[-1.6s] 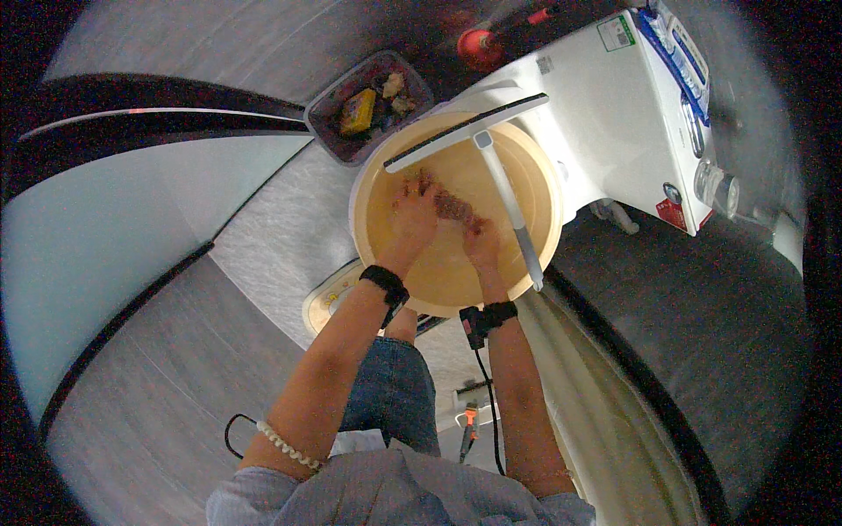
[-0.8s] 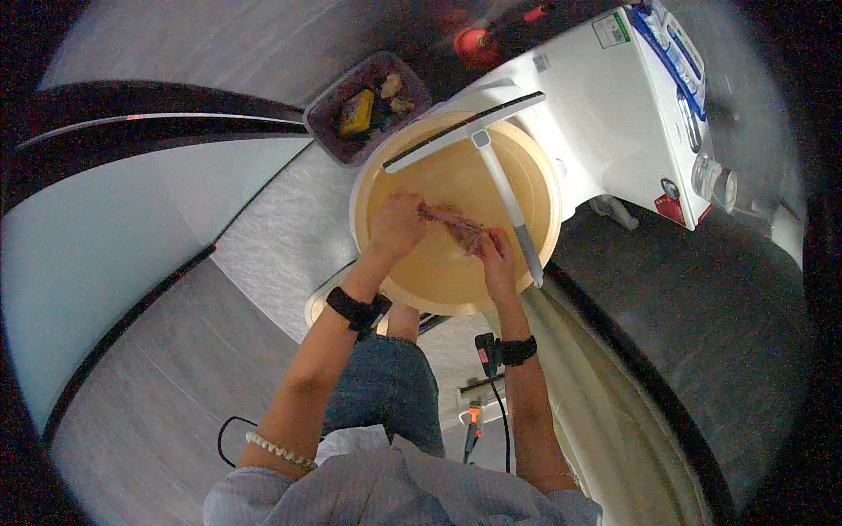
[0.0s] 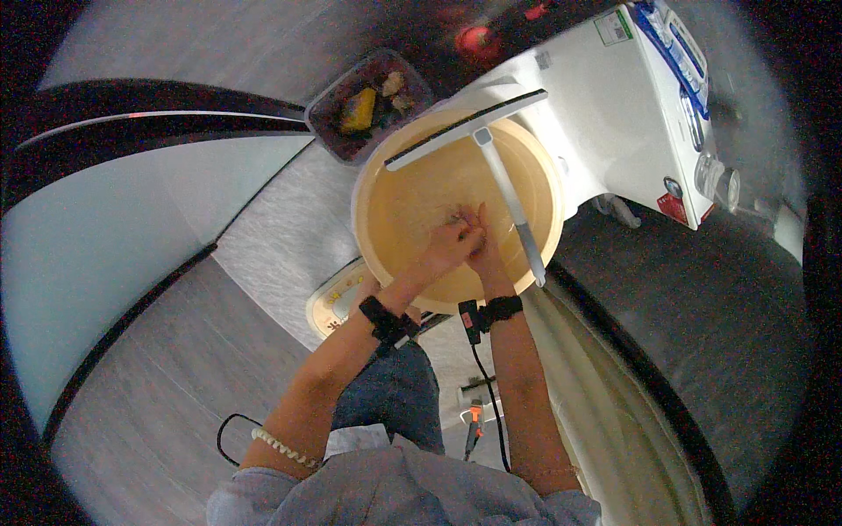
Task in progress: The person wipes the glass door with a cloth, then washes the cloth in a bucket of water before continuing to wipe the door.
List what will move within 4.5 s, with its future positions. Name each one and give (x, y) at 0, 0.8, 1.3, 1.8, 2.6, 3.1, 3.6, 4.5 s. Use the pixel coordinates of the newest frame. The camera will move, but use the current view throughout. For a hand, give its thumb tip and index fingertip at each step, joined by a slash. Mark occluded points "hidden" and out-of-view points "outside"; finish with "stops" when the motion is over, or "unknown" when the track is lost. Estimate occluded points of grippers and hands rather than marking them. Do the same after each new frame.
pink and white striped cloth: (459, 220) (454, 203) (435, 188) (448, 242) (452, 242) (467, 230) hidden hidden
left hand: (477, 232)/(470, 236) (439, 184)/(427, 179) (424, 208)/(423, 210) (454, 221)/(455, 237) (449, 262)/(451, 251) (452, 263)/(457, 253) (448, 227)/(455, 221) (466, 271)/(466, 260)
right hand: (481, 208)/(457, 206) (483, 206)/(486, 207) (452, 211)/(455, 202) (465, 227)/(460, 224) (450, 240)/(461, 214) (464, 255)/(467, 226) (457, 259)/(467, 248) (454, 295)/(462, 273)

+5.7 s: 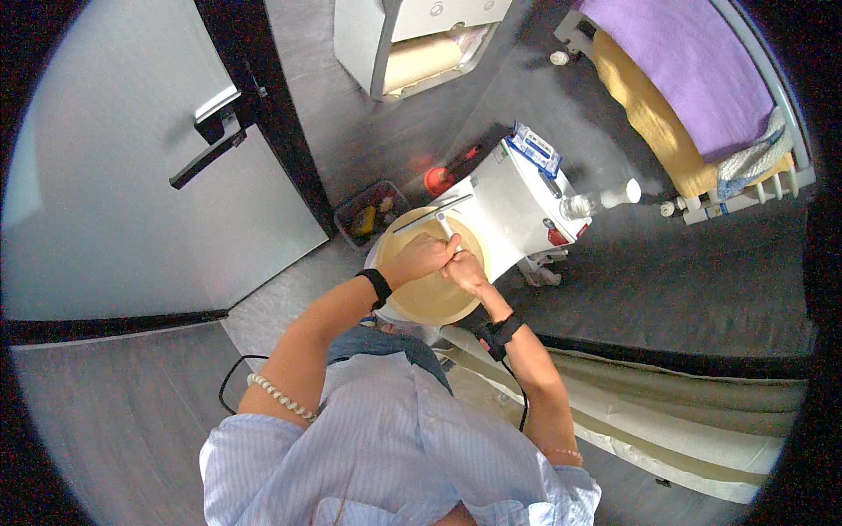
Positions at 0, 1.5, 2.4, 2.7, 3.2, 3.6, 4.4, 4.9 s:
pink and white striped cloth: hidden (441, 254) hidden hidden hidden (458, 247) hidden hidden
left hand: (450, 260)/(452, 241) (441, 268)/(442, 264) (450, 249)/(449, 246) (449, 251)/(447, 249) (455, 262)/(453, 257) (465, 263)/(455, 260) (458, 266)/(453, 267) (460, 263)/(454, 259)
right hand: (445, 265)/(448, 276) (455, 273)/(457, 242) (453, 261)/(463, 263) (451, 262)/(455, 267) (451, 270)/(455, 272) (471, 268)/(465, 240) (464, 266)/(472, 264) (461, 260)/(465, 265)

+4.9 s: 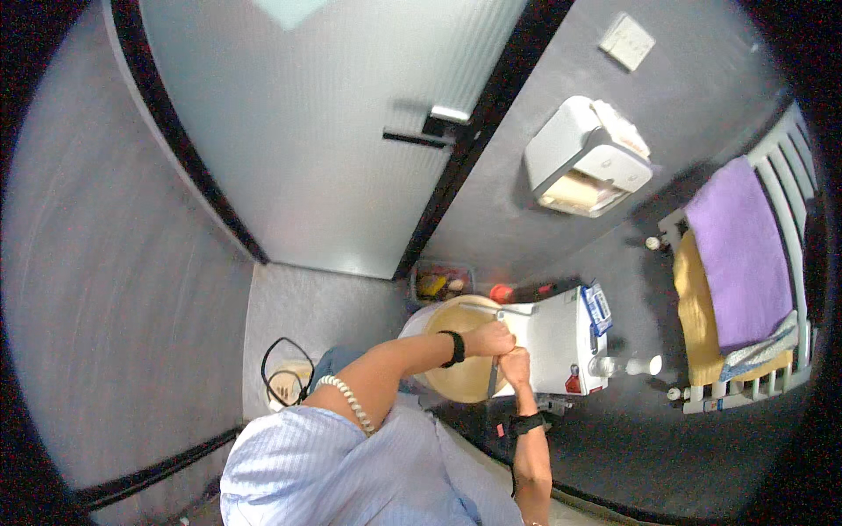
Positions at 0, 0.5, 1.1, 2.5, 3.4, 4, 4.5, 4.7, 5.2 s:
pink and white striped cloth: hidden hidden (505, 320) (309, 239) (284, 240) (306, 238) (308, 167) (314, 187) (327, 178)
left hand: (503, 350)/(501, 344) (507, 349)/(508, 339) (498, 329)/(497, 317) (277, 234)/(281, 231) (270, 211)/(281, 214) (252, 210)/(263, 209) (259, 198)/(245, 159) (277, 232)/(285, 216) (296, 156)/(293, 144)
right hand: (501, 351)/(502, 357) (498, 355)/(509, 350) (499, 322)/(499, 312) (330, 233)/(323, 224) (310, 220)/(306, 210) (323, 202)/(309, 207) (340, 185)/(348, 138) (349, 174)/(335, 151) (367, 158)/(359, 136)

